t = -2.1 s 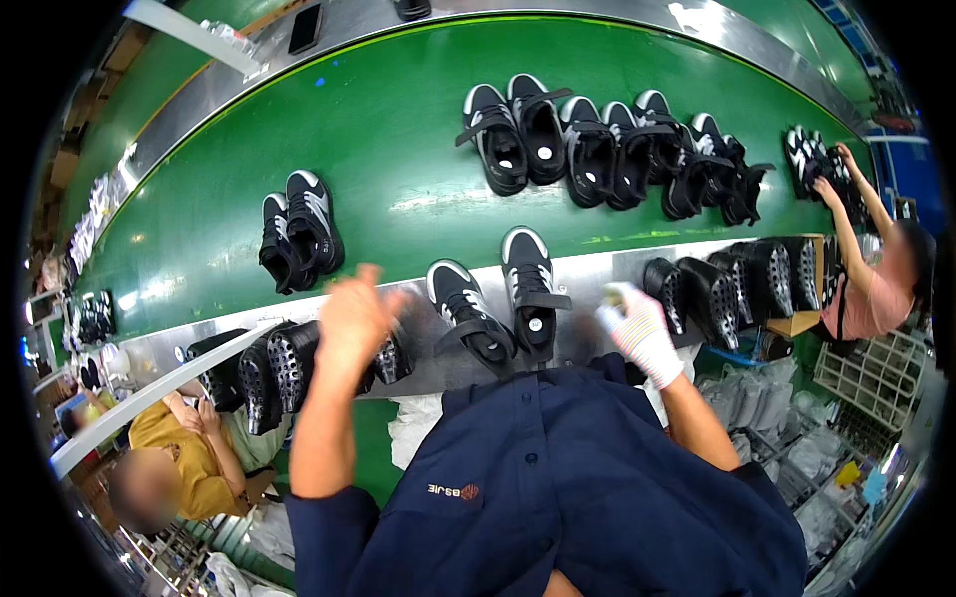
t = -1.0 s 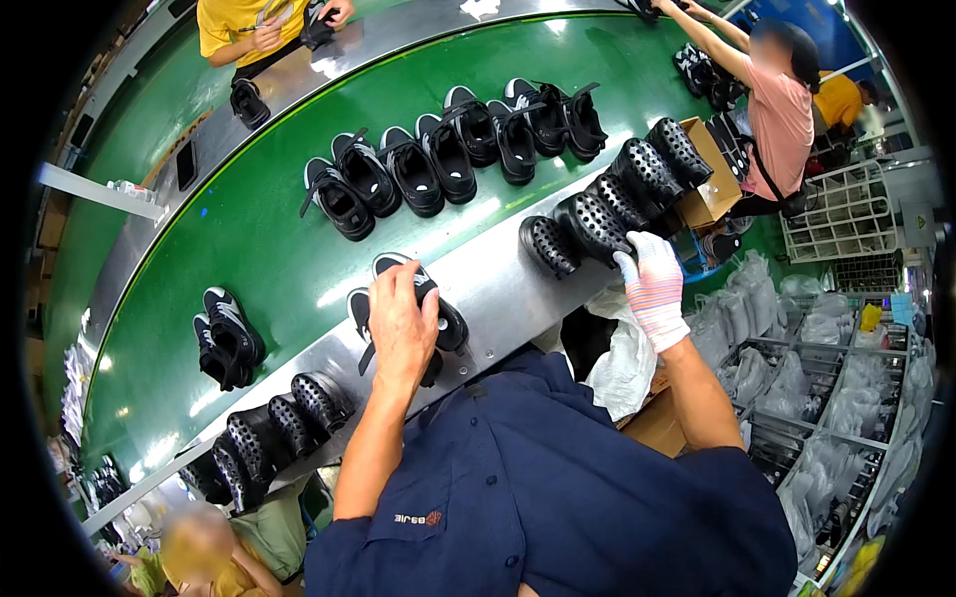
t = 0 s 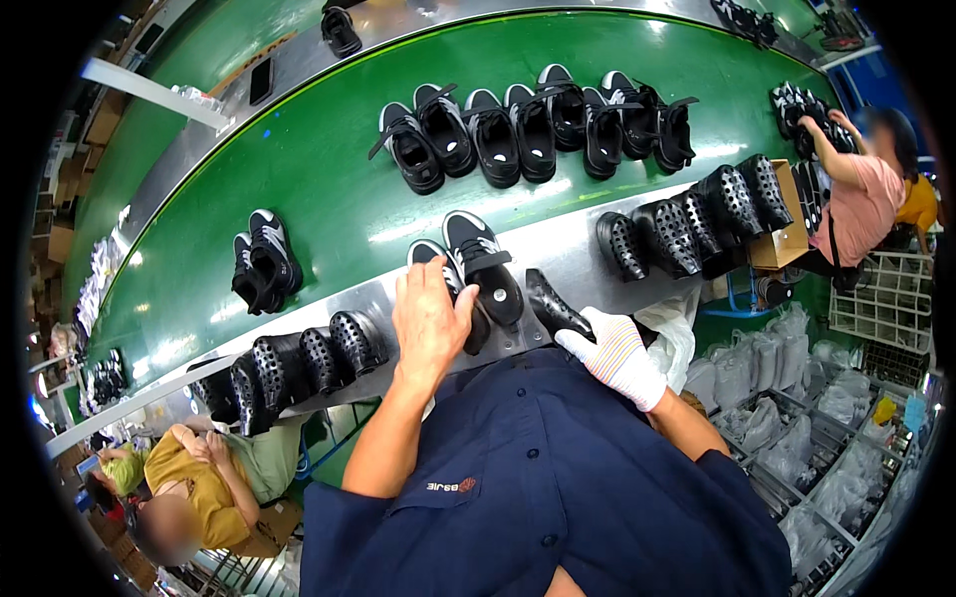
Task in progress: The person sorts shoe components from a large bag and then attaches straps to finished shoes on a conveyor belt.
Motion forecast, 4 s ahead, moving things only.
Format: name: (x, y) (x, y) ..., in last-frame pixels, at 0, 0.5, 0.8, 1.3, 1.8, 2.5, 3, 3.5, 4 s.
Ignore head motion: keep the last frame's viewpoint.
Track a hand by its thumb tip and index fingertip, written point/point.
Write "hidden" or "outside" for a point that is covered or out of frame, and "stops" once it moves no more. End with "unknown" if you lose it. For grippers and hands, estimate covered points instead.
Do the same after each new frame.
black and grey strap sneaker: (436, 276) (436, 282) (436, 282) (440, 292) (441, 287) (441, 287) (453, 266) (459, 256) (449, 264)
black and grey strap sneaker: (482, 266) (494, 238) (502, 251) (508, 247) (505, 275) (493, 279) stops
black perforated plastic shoe insert: (556, 306) (522, 277) hidden hidden hidden hidden hidden hidden hidden
black perforated plastic shoe insert: (321, 360) (321, 360) (321, 360) (321, 360) (321, 360) (465, 362) (503, 333) (506, 324) (486, 300)
left hand: (471, 291)/(444, 262) (503, 271)/(504, 260) (518, 294)/(486, 234) (473, 334)/(440, 319) (354, 375)/(335, 381) (452, 328)/(449, 313) (481, 308)/(473, 286) (484, 298)/(474, 281) (476, 293)/(470, 281)
right hand: (560, 338)/(581, 336) (520, 288)/(532, 285) (530, 278)/(543, 254) (531, 265)/(537, 251) (526, 322)/(550, 311) (465, 375)/(465, 375) (525, 349)/(546, 337) (534, 332)/(553, 322) (487, 309)/(495, 298)

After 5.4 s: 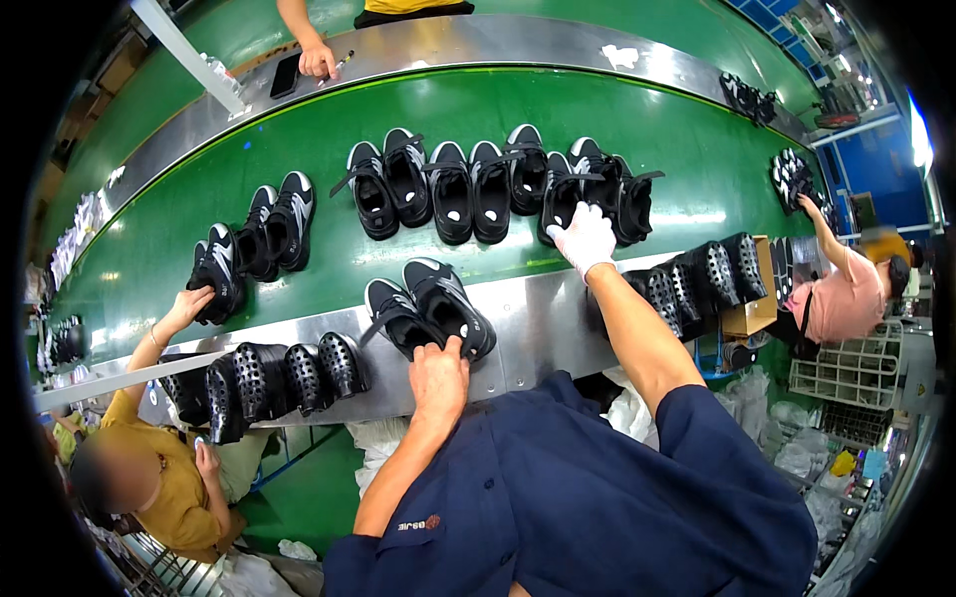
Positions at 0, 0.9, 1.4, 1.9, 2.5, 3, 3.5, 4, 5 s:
black and grey strap sneaker: (397, 316) (309, 267) (312, 221) (302, 213) (302, 213) (302, 213) (302, 213) hidden hidden
black and grey strap sneaker: (450, 306) (350, 262) (351, 220) (339, 203) (339, 203) (339, 203) (339, 203) hidden hidden
black and grey strap sneaker: (370, 190) (370, 190) (370, 190) (365, 143) (434, 308) (431, 321) stops
black and grey strap sneaker: (408, 176) (408, 176) (495, 131) (493, 137) (482, 299) (485, 305) (485, 305) (485, 305) (486, 287)
black and grey strap sneaker: (450, 191) (440, 164) (548, 149) (533, 165) stops
black and grey strap sneaker: (490, 191) (490, 191) (579, 168) (565, 186) stops
black and grey strap sneaker: (526, 169) (526, 169) (601, 158) (593, 178) stops
black and grey strap sneaker: (560, 194) (624, 169) stops
black perforated plastic shoe insert: hidden hidden hidden hidden (662, 305) (661, 304) (529, 359) (525, 354) (505, 316)
left hand: (464, 363)/(455, 346) (347, 313)/(346, 301) (342, 264)/(344, 258) (400, 210)/(411, 189) (480, 369)/(466, 352) (477, 319)/(470, 293) (517, 363)/(512, 310) (511, 346)/(503, 311) (488, 313)/(470, 267)
right hand: (558, 228)/(587, 209) (416, 250)/(413, 197) (519, 183)/(525, 172) (508, 182)/(517, 177) (496, 379)/(498, 342) (663, 336)/(684, 322) (554, 381)/(560, 360) (532, 383)/(548, 377) (507, 313)/(517, 302)

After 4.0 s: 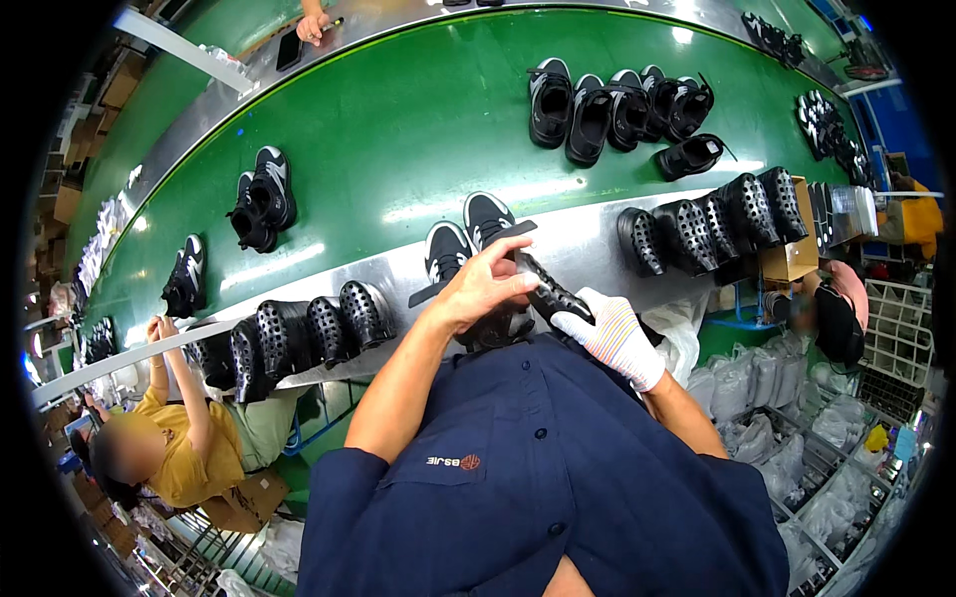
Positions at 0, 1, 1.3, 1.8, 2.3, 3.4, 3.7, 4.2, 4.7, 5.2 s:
black and grey strap sneaker: (447, 260) (447, 260) (441, 273) (431, 255) (431, 255) (467, 235) (454, 242) (453, 231) (460, 240) (457, 240)
black and grey strap sneaker: (493, 234) (507, 226) (518, 231) (516, 220) stops
black perforated plastic shoe insert: (550, 291) (531, 257) hidden hidden hidden hidden hidden hidden hidden hidden
black perforated plastic shoe insert: (327, 330) (327, 330) (327, 330) (327, 330) (333, 318) (520, 294) (500, 288) hidden hidden hidden
left hand: (534, 281)/(524, 247) (512, 253)/(489, 207) (466, 306)/(449, 290) (422, 327)/(408, 323) (358, 356)/(329, 354) (488, 282)/(483, 257) (489, 264)/(480, 257) (469, 251)/(465, 247) (468, 271)/(450, 235) (463, 289)/(451, 274)
right hand: (557, 321)/(575, 315) (532, 253)/(542, 241) (541, 248)/(546, 239) (543, 251)/(559, 248) (449, 301)/(457, 275) (542, 305)/(564, 300) (514, 297)/(532, 291) (480, 276)/(482, 269) (490, 261)/(499, 252) (466, 281)/(490, 271)

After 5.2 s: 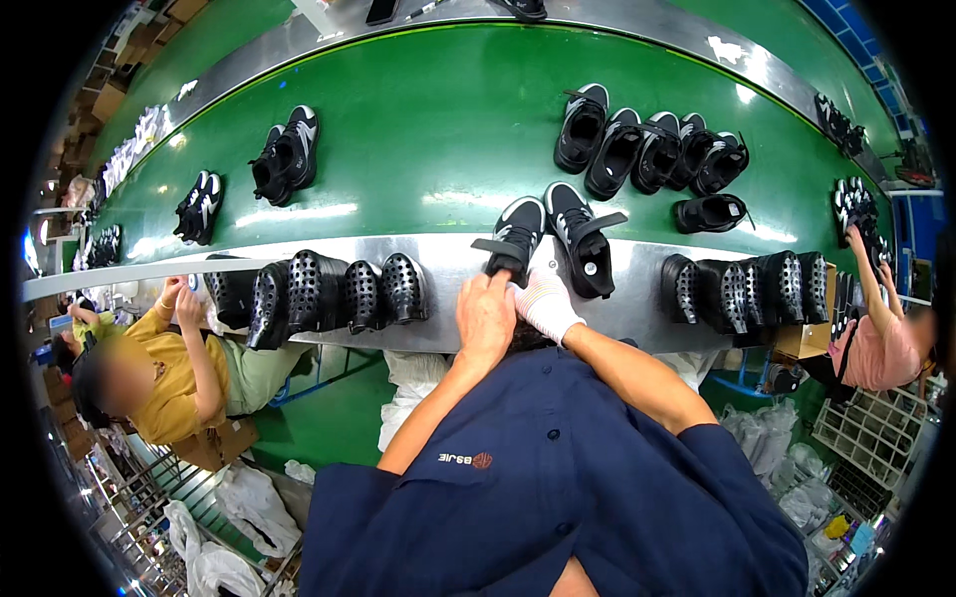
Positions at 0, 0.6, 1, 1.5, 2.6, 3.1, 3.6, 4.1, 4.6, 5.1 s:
black and grey strap sneaker: (514, 242) (514, 243) (504, 246) (499, 232) (371, 154) stops
black and grey strap sneaker: (578, 239) (578, 239) (578, 239) (547, 229) (419, 146) stops
black and grey strap sneaker: (581, 128) (581, 128) (581, 128) (581, 128) (567, 112) (512, 133) (503, 167) (503, 167) (497, 156) (530, 255)
black and grey strap sneaker: (614, 154) (614, 154) (614, 154) (614, 154) (600, 134) (556, 143) (547, 174) (547, 174) (543, 173) (593, 249)
black and grey strap sneaker: (656, 151) (656, 151) (656, 151) (656, 151) (656, 151) (637, 126) (652, 146) stops
black and grey strap sneaker: (690, 151) (690, 151) (690, 151) (690, 151) (690, 151) (671, 121) (694, 161) stops
black and grey strap sneaker: (720, 163) (720, 163) (720, 163) (720, 163) (754, 159) (745, 179) stops
black and grey strap sneaker: (710, 213) (710, 213) (710, 213) (710, 213) (778, 180) (763, 214) stops
black perforated plastic shoe insert: (529, 337) (529, 337) (529, 337) (529, 337) (529, 337) (529, 337) (527, 329) (553, 297) (598, 259) (610, 308)
left hand: (510, 291)/(503, 274) (522, 292)/(515, 294) (494, 286)/(493, 272) (545, 306)/(540, 276) (574, 188)/(570, 169) (535, 204)/(535, 182) (506, 332)/(487, 328) (512, 255)/(517, 248) (531, 221)/(528, 191) (577, 320)/(564, 305)
right hand: (510, 283)/(534, 279) (521, 285)/(534, 284) (516, 289)/(531, 286) (563, 263)/(569, 253) (732, 183)/(746, 188) (624, 175)/(639, 170) (584, 297)/(592, 280) (574, 309)/(553, 313) (592, 292)/(613, 287) (615, 339)/(634, 327)

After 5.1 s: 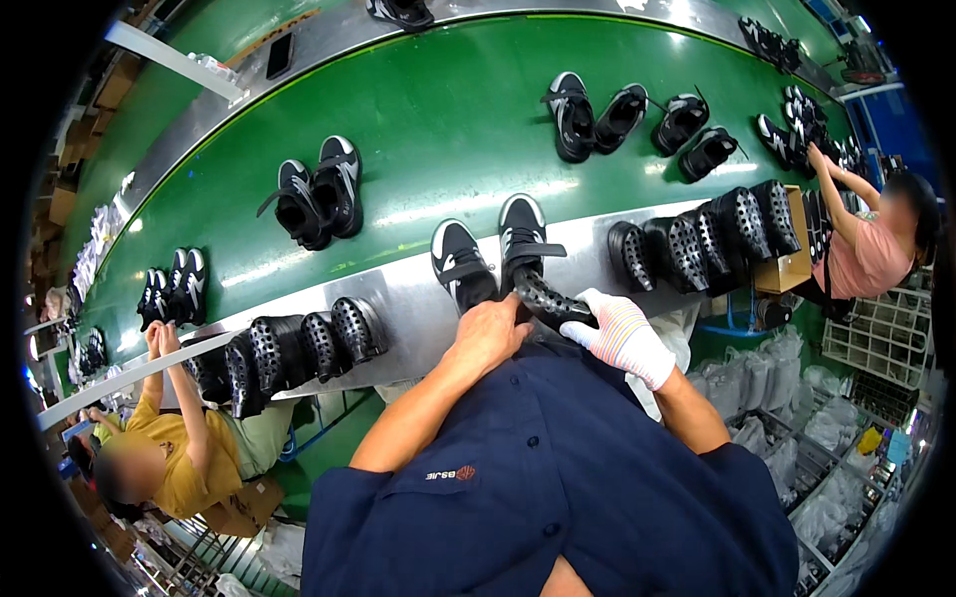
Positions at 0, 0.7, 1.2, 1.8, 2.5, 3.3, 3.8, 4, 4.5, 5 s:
black and grey strap sneaker: (463, 266) (459, 276) (459, 276) (460, 287) (460, 282) (475, 264) (466, 261) stops
black and grey strap sneaker: (523, 243) (533, 240) (534, 242) (535, 253) (513, 261) (520, 267) stops
black perforated plastic shoe insert: (320, 345) (320, 345) (320, 345) (320, 345) (309, 352) (511, 344) hidden hidden hidden hidden
left hand: (525, 318)/(509, 306) (542, 265)/(538, 257) (532, 275)/(523, 233) (478, 328)/(452, 316) (342, 372)/(314, 372) (489, 307)/(478, 294) (494, 291)/(493, 278) (470, 292)/(469, 277) (466, 301)/(448, 260) (465, 299)/(458, 290)
right hand: (564, 329)/(584, 311) (549, 292)/(558, 284) (547, 278)/(569, 268) (552, 278)/(563, 273) (473, 342)/(496, 326) (517, 361)/(545, 349) (508, 303)/(516, 300) (487, 311)/(490, 304) (486, 304)/(503, 290) (483, 296)/(498, 292)

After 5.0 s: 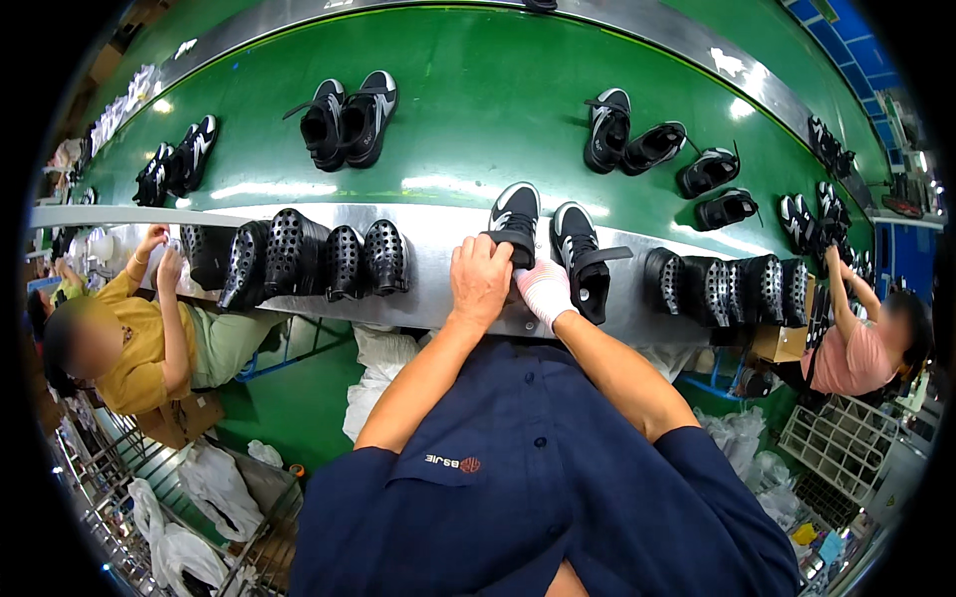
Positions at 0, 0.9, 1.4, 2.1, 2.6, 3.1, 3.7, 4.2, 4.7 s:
black and grey strap sneaker: (514, 228) (500, 297) (488, 309) (482, 309) (482, 318) (466, 255) (471, 242) (473, 250) (473, 250)
left hand: (508, 265)/(506, 254) (455, 309)/(486, 261) (451, 307)/(489, 249) (449, 300)/(476, 259) (449, 305)/(482, 268) (457, 292)/(437, 270) (484, 285)/(483, 282) (551, 298)/(536, 289) (539, 278)/(535, 264)
right hand: (518, 271)/(531, 273) (520, 315)/(522, 307) (503, 307)/(506, 304) (501, 313)/(504, 311) (484, 313)/(492, 310) (568, 294)/(569, 295) (486, 290)/(498, 293) (590, 297)/(605, 299) (567, 292)/(559, 269)

